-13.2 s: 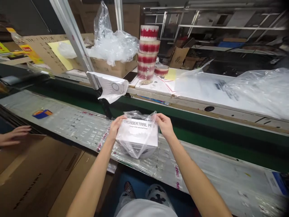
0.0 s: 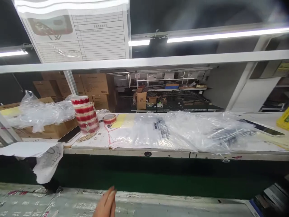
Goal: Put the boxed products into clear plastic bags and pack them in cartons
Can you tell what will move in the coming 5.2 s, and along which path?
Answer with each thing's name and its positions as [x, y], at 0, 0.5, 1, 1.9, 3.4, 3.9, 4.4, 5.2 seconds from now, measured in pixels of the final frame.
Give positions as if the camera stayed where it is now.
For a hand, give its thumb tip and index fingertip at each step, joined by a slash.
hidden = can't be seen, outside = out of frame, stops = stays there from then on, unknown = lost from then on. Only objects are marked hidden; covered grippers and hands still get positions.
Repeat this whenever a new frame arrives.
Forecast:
white speaker box: [273, 202] [273, 202] [273, 202] [273, 202] [273, 202] [273, 202] [273, 202] [218, 205]
clear plastic bag: [142, 131] [144, 130] [136, 129] [112, 182] outside outside outside outside
left hand: [117, 199]/[119, 189] [130, 134]/[131, 136] [111, 105]/[107, 114] outside [147, 203]/[151, 216] outside outside [191, 195]/[186, 202]

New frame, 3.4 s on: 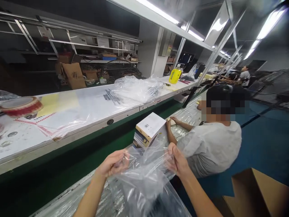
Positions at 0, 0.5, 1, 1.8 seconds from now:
clear plastic bag: [144, 181] [161, 165] [144, 178] [158, 138]
left hand: [123, 151]/[127, 157] [158, 138]/[160, 146] [137, 155]/[137, 155] [144, 130]/[143, 136]
right hand: [172, 145]/[169, 153] [170, 147]/[174, 146] [183, 165]/[179, 168] [157, 114]/[155, 115]

